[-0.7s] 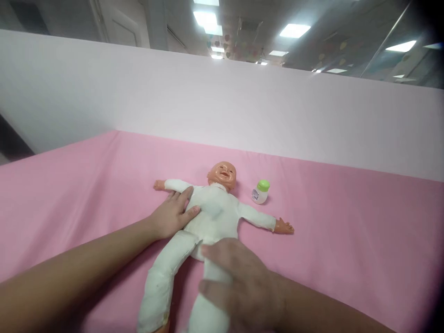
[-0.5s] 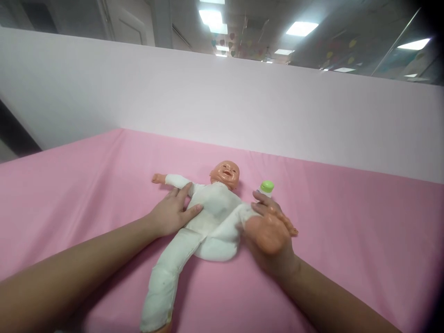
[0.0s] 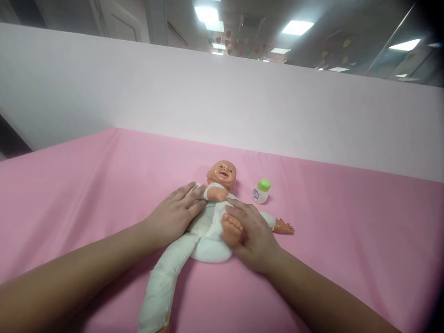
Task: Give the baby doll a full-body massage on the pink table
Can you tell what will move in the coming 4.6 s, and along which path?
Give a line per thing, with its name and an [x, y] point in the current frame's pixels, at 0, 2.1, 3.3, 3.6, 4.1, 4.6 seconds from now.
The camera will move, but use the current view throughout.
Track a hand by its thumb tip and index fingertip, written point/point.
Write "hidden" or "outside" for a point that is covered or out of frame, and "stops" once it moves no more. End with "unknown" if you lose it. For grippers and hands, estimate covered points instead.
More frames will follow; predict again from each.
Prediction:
left hand: [196, 215]/[205, 200] [181, 181]/[175, 168] [176, 181]/[171, 172] [195, 207]/[201, 183] [202, 223]/[213, 196] [181, 184]/[175, 175]
right hand: [228, 233]/[225, 209] outside outside outside/[206, 323] [232, 236]/[226, 218] outside

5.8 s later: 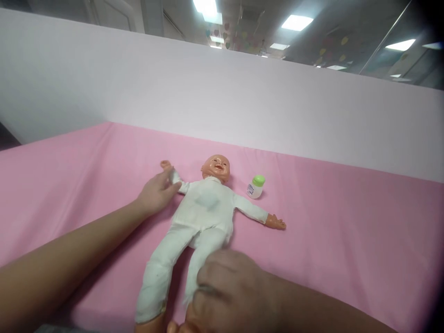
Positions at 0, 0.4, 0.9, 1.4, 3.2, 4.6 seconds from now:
left hand: [181, 182]/[176, 168] [188, 195]/[191, 170] [197, 215]/[208, 191] [174, 174]/[170, 166] [181, 183]/[179, 174] [179, 181]/[177, 171]
right hand: [196, 323]/[203, 307] [215, 299]/[209, 295] [230, 228]/[217, 216] [205, 331]/[196, 312] outside/[201, 315] outside/[203, 313]

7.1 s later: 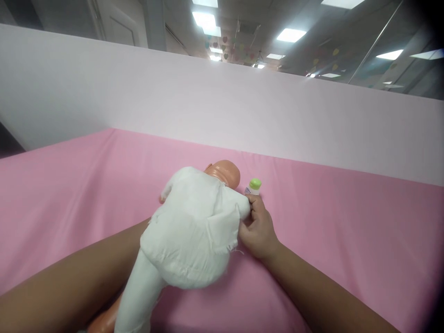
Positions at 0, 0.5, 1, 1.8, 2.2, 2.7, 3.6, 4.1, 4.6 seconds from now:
baby doll with white cloth body: [194, 223] [204, 220] [222, 214] [214, 205] stops
right hand: [236, 219]/[239, 202] [237, 218]/[229, 199] [244, 218]/[234, 200] [242, 211]/[236, 203] [240, 213]/[233, 214] [228, 218]/[227, 193] [217, 241]/[229, 192] [225, 231]/[232, 191] [224, 222]/[226, 208]

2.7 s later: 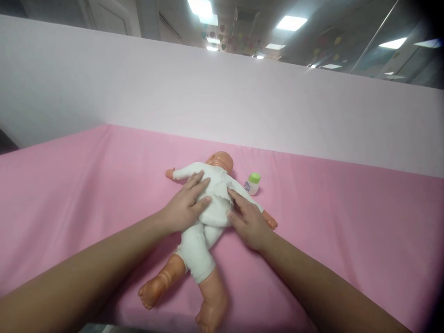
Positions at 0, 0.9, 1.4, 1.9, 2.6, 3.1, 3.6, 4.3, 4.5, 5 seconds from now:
baby doll with white cloth body: [213, 197] [217, 200] [218, 199] [215, 198] [214, 203] [215, 204] [215, 208] [216, 213] stops
left hand: [211, 198]/[209, 178] [206, 237]/[214, 184] [207, 225]/[209, 182] [211, 196]/[205, 175] [213, 230]/[206, 231] [216, 232]/[216, 226] [215, 216]/[220, 211] [215, 211]/[220, 205] [215, 211]/[220, 196] [215, 213]/[218, 190]
right hand: [227, 212]/[226, 188] [217, 235]/[228, 187] [225, 225]/[232, 186] [224, 216]/[226, 202] [222, 231]/[220, 232] [222, 228]/[218, 222] [219, 222]/[216, 207] [221, 216]/[216, 202] [222, 217]/[220, 194] [221, 218]/[221, 191]

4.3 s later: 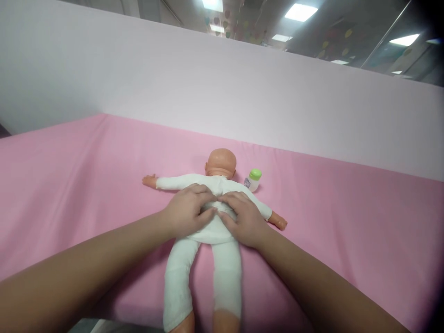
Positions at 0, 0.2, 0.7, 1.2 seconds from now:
left hand: [213, 210]/[220, 203] [214, 209]/[220, 194] [214, 211]/[218, 187] [216, 212]/[220, 188]
right hand: [220, 214]/[215, 199] [221, 216]/[220, 191] [220, 216]/[220, 189] [217, 213]/[224, 186]

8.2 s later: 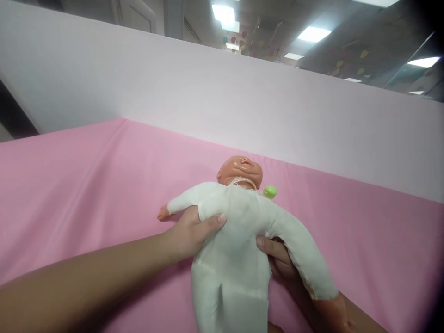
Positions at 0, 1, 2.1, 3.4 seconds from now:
baby doll with white cloth body: [233, 243] [232, 228] [233, 223] [234, 220]
left hand: [225, 219]/[234, 213] [222, 208]/[216, 213] [215, 261]/[239, 239] [208, 272]/[231, 243]
right hand: [258, 238]/[245, 206] [256, 212]/[241, 208] [251, 218]/[252, 224] [254, 220]/[254, 223]

